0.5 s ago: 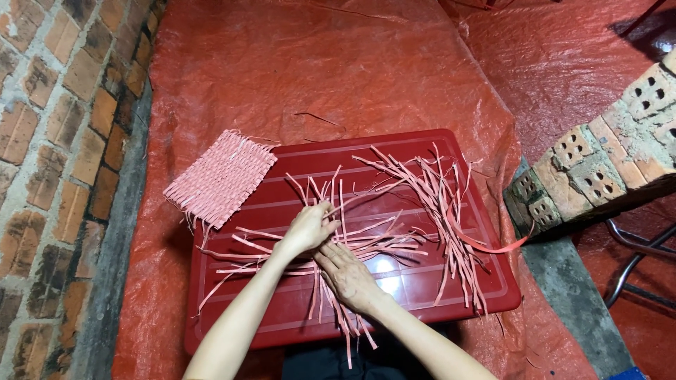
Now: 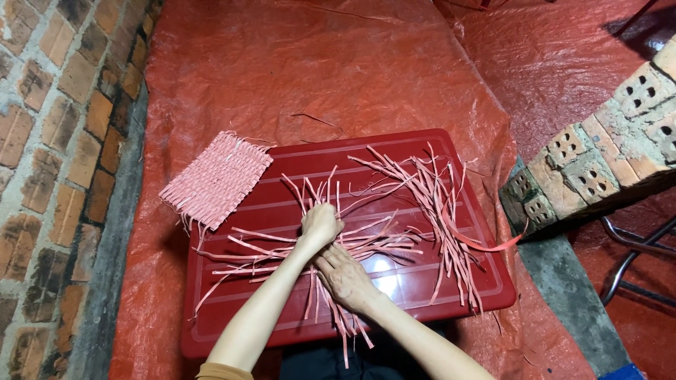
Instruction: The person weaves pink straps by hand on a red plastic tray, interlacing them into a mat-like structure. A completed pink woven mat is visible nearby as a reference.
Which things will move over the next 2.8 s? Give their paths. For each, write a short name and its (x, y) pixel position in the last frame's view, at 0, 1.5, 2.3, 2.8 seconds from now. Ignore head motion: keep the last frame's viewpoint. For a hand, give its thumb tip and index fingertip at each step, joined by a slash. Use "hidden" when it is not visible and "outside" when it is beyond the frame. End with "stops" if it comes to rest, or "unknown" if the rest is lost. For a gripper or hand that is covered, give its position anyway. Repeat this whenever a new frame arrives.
pink weaving strap: (353, 205) (338, 201) (348, 209) (355, 179)
left hand: (341, 223)/(334, 226) (322, 207)/(327, 204) (338, 216)/(336, 222) (338, 199)/(337, 212)

